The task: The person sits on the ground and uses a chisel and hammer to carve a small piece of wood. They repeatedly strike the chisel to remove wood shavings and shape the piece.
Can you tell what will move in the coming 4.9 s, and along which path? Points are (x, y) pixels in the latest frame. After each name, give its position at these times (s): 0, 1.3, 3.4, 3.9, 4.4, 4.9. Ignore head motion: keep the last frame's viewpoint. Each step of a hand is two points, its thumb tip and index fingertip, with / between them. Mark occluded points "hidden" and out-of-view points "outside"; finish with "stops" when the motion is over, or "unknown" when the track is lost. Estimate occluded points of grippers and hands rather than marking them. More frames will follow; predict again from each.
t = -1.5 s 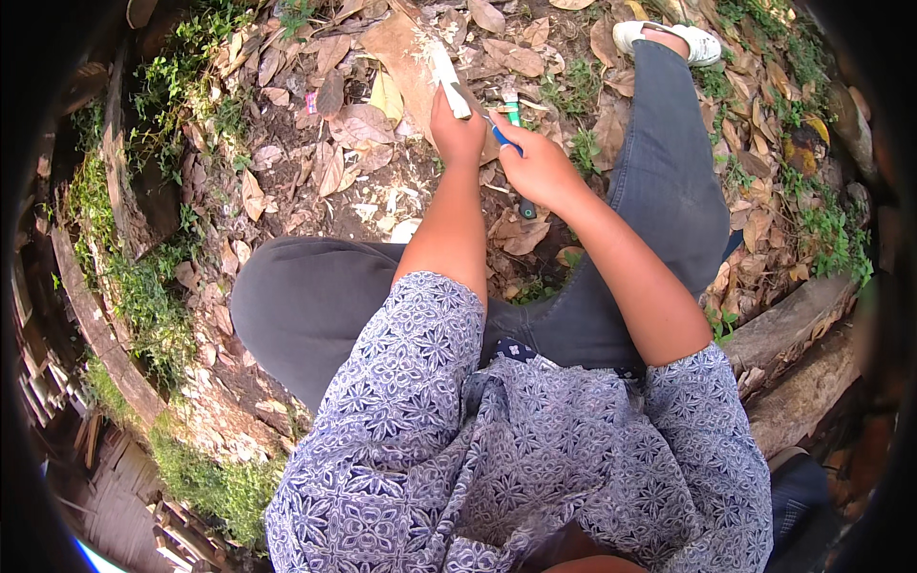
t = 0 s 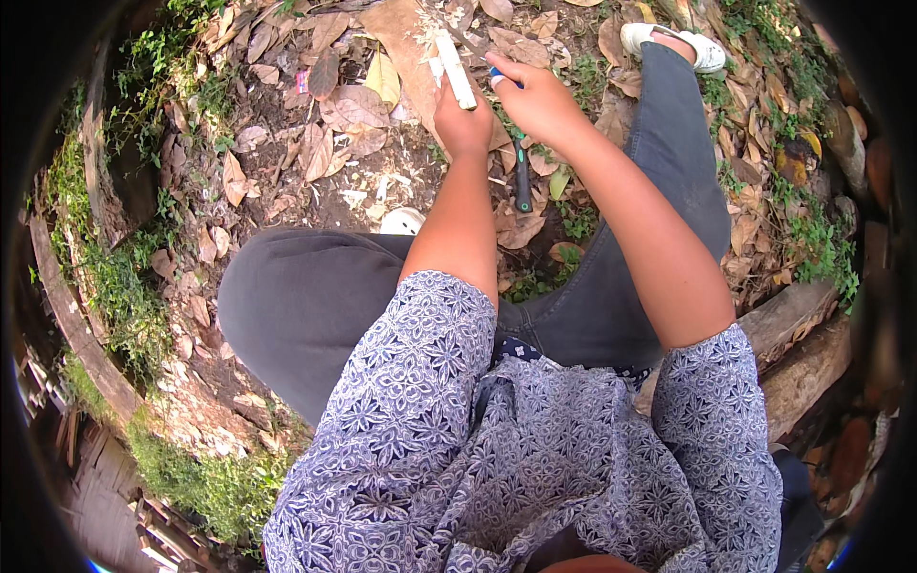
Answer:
small pale wood block: (454, 72) (453, 78) (456, 75) (444, 77) (456, 78) (451, 103)
blue-handled chisel: (494, 76) (480, 39) (500, 111) (522, 11) (558, 116) (601, 79)
left hand: (476, 95)/(453, 76) (478, 101)/(456, 83) (481, 101)/(453, 81) (459, 107)/(441, 84) (449, 80)/(439, 50) (451, 106)/(431, 79)
right hand: (499, 80)/(490, 55) (481, 46)/(477, 29) (513, 121)/(496, 96) (517, 19)/outside (555, 131)/(553, 109) (587, 63)/(581, 69)

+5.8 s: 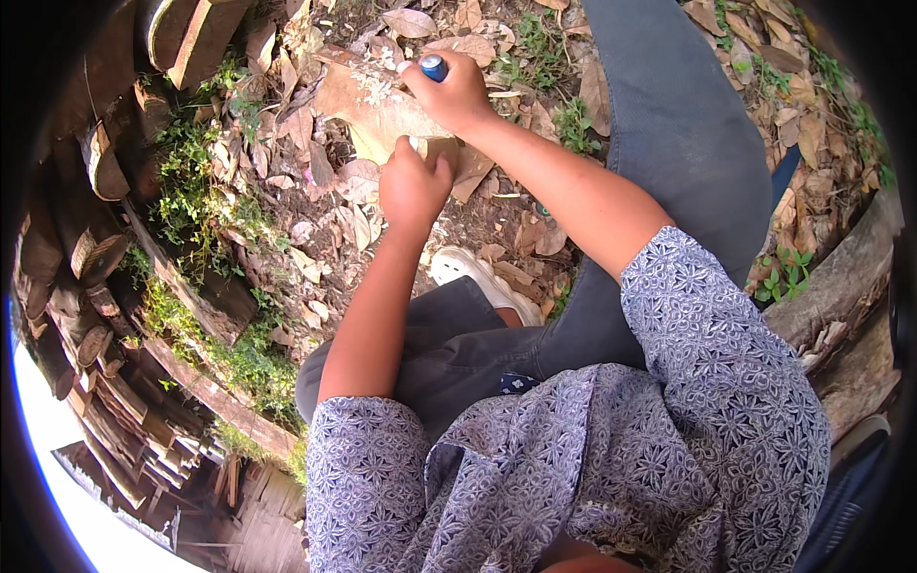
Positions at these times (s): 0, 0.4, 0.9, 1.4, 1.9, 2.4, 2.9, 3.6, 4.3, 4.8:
blue-handled chisel: (436, 72) (426, 53) (429, 69) (441, 52) (447, 52) (443, 73) (449, 62) (445, 80) (449, 63) (453, 62)
right hand: (404, 71)/(422, 87) (392, 51)/(412, 72) (399, 69)/(415, 83) (406, 35)/(409, 47) (412, 36)/(413, 49) (413, 70)/(431, 85) (416, 53)/(436, 74) (405, 6)/(417, 29) (414, 58)/(435, 78) (421, 55)/(437, 77)

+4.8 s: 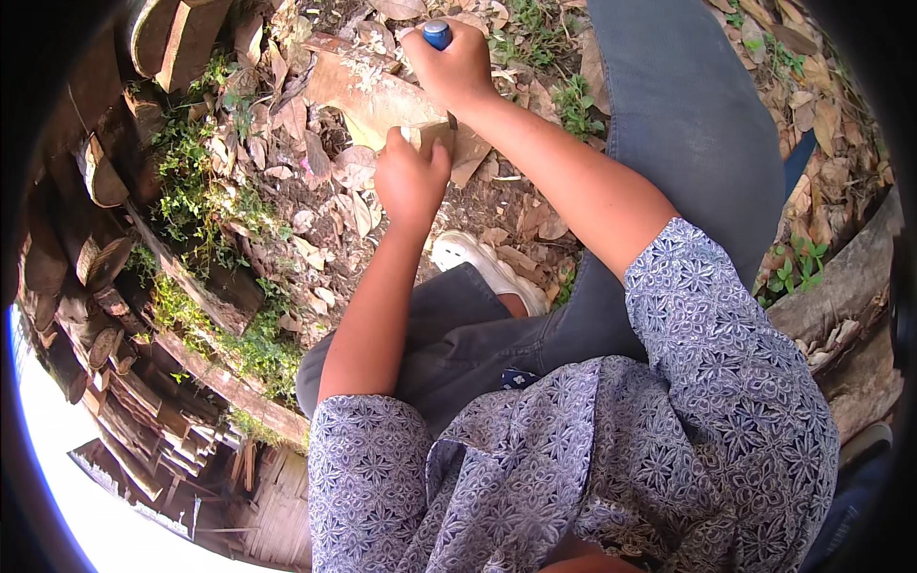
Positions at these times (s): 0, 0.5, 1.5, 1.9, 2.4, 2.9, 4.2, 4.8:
blue-handled chisel: (440, 43) (436, 31) (438, 18) (456, 23) (438, 19) (438, 20) (440, 21) (448, 50)
right hand: (405, 38)/(425, 59) (400, 13)/(403, 28) outside/(402, 17) (422, 3)/(422, 23) (396, 2)/(419, 30) (403, 2)/(419, 25) outside/(405, 11) (416, 43)/(432, 62)

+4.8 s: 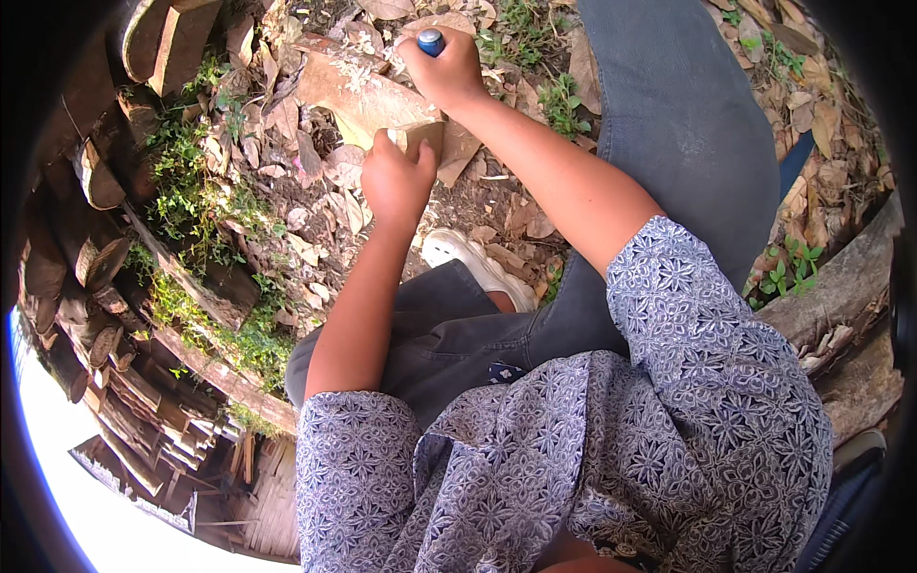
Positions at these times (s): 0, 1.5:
right hand: (399, 45)/(416, 63) outside/(399, 15)

